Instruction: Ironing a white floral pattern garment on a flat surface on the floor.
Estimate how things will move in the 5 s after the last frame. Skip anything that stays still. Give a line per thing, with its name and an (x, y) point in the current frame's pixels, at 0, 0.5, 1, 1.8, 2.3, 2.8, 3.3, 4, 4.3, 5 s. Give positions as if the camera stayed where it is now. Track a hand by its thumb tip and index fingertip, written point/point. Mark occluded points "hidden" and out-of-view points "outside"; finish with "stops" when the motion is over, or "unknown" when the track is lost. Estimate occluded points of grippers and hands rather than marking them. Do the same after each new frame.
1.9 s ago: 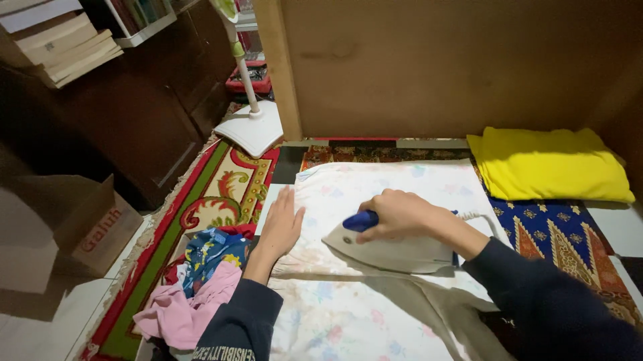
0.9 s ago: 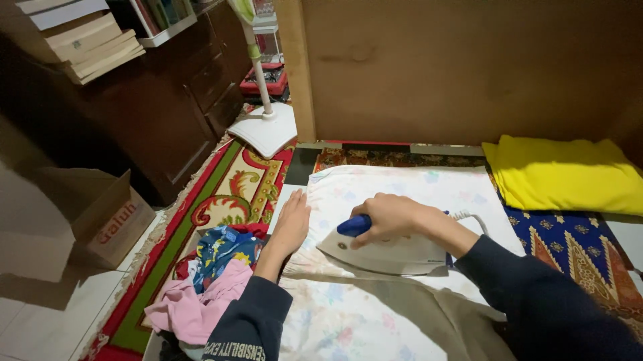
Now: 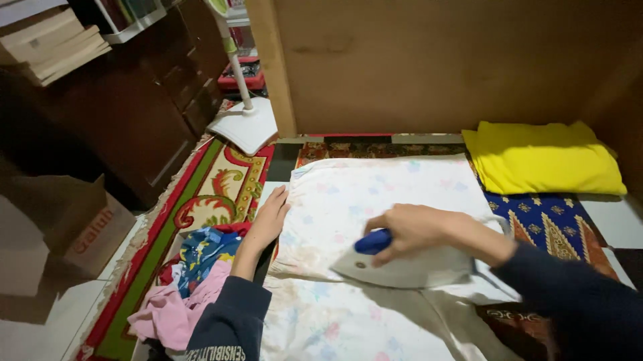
white iron with blue handle: (405, 263) (519, 279) (468, 266) (354, 249) (453, 262) (459, 261) (360, 241) (470, 267) (465, 264) (366, 252)
left hand: (288, 205)/(286, 192) (289, 215)/(284, 199) (288, 252)/(272, 259) (280, 247)/(274, 253) stops
right hand: (376, 268)/(371, 243) (478, 274)/(480, 246) (429, 261)/(420, 234) (323, 251)/(328, 226) (414, 258)/(413, 238) (422, 256)/(421, 232) (329, 241)/(337, 219) (434, 267)/(426, 237) (427, 262)/(423, 235) (330, 254)/(337, 228)

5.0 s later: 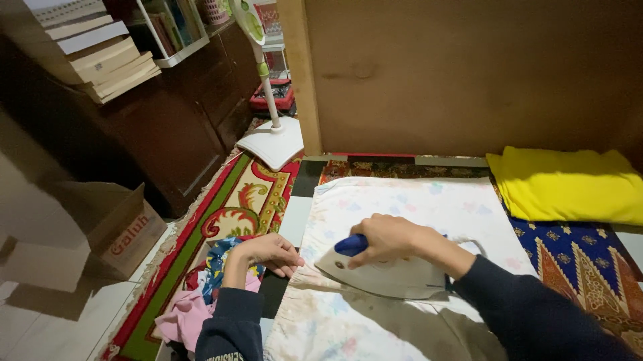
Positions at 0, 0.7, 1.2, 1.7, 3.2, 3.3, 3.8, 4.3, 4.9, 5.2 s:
white iron with blue handle: (386, 271) (507, 295) (404, 266) (367, 224) (367, 268) (369, 268) (489, 294) (489, 226) (474, 258) (400, 269)
left hand: (301, 259)/(298, 265) (301, 261)/(296, 266) (302, 260)/(298, 265) (300, 259)/(297, 264) (297, 260)/(295, 265) (298, 260)/(295, 265) (295, 225)/(290, 222) (372, 258)/(353, 225) (326, 231)/(311, 209) (317, 228)/(307, 208)
right hand: (351, 270)/(358, 246) (465, 287)/(464, 257) (369, 262)/(379, 246) (339, 198)/(356, 184) (336, 267)/(337, 242) (338, 268)/(337, 242) (452, 282)/(449, 256) (460, 193)/(486, 183) (437, 246)/(439, 229) (369, 264)/(368, 247)

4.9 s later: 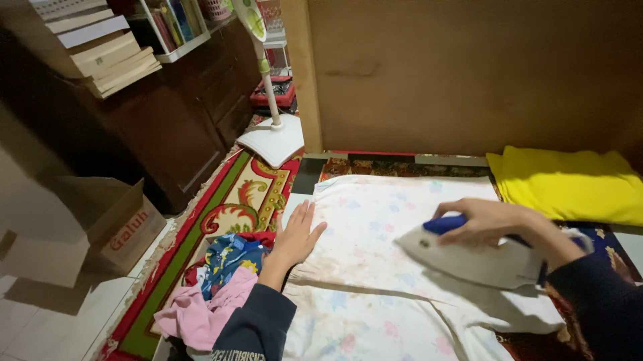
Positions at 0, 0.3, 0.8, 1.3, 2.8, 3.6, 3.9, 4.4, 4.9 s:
white iron with blue handle: (472, 255) (398, 266) (409, 281) (357, 223) (459, 214) (498, 211) (514, 242) (514, 269) (448, 229)
left hand: (325, 228)/(311, 206) (316, 225)/(307, 206) (315, 224)/(303, 206) (314, 225)/(302, 207) (312, 228)/(305, 209) (359, 244)/(347, 218) stops
right hand: (435, 243)/(437, 226) (368, 261)/(367, 244) (370, 274)/(374, 253) (330, 196)/(347, 184) (431, 191)/(451, 186) (475, 177)/(500, 181) (475, 213)/(488, 202) (472, 249)/(478, 232) (413, 217)/(417, 205)

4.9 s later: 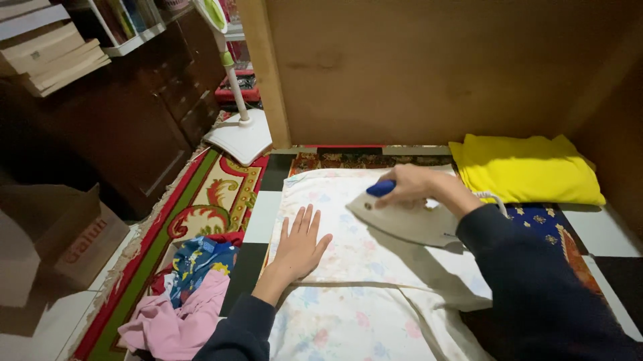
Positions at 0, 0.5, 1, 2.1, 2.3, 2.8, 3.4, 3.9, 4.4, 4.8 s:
white iron with blue handle: (407, 217) (496, 279) outside outside stops
white floral garment: (374, 276) (374, 276) (374, 276) (374, 276) (384, 276) (388, 271) (390, 272) (391, 267) (451, 220) (448, 134)
left hand: (328, 237)/(316, 211) (328, 239)/(316, 213) (336, 243)/(324, 215) (335, 241)/(323, 214) (336, 241)/(324, 214) (333, 240)/(321, 213) (337, 263)/(317, 222) (288, 264)/(285, 264) (261, 180)/(271, 163) (309, 102)/(308, 96)
right hand: (377, 207)/(382, 195) (446, 277)/(436, 248) outside outside (533, 326)/(538, 313) (502, 304)/(501, 285) (485, 285)/(485, 237) (519, 266)/(515, 251) outside outside

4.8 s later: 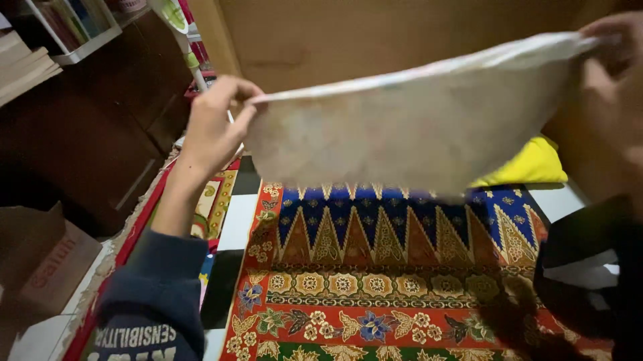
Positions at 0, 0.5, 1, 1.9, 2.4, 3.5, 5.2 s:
white floral garment: (402, 125) (384, 220) (399, 248) (395, 245) (366, 247) (318, 239) (318, 239)
left hand: (258, 103)/(257, 97) (269, 260)/(271, 250) (277, 289)/(272, 283) (297, 188)/(295, 191) (276, 190)/(273, 192) (346, 289)/(354, 277) (332, 282)/(318, 238)
right hand: (583, 58)/(592, 46) (504, 298)/(488, 275) (536, 350)/(527, 327) (291, 285)/(271, 271) (268, 300)/(267, 284) (414, 187)/(421, 152) unknown

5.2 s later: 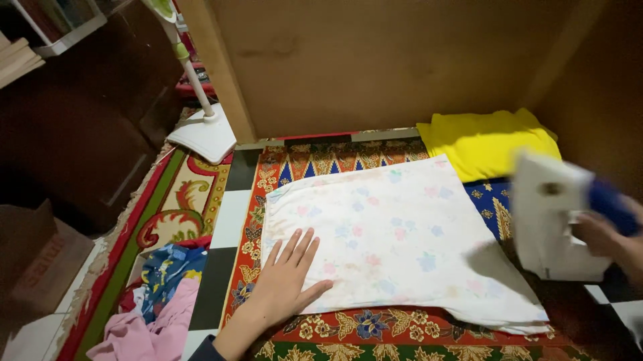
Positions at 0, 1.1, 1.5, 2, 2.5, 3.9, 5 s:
white iron with blue handle: hidden (388, 252) (347, 241) (321, 220) (305, 285) (309, 305) (307, 228)
left hand: (328, 283)/(313, 238) (302, 265)/(291, 230) (287, 255)/(271, 224) (259, 236)/(254, 228) (269, 240)/(264, 224) (268, 239)/(269, 221) (286, 248)/(263, 217)

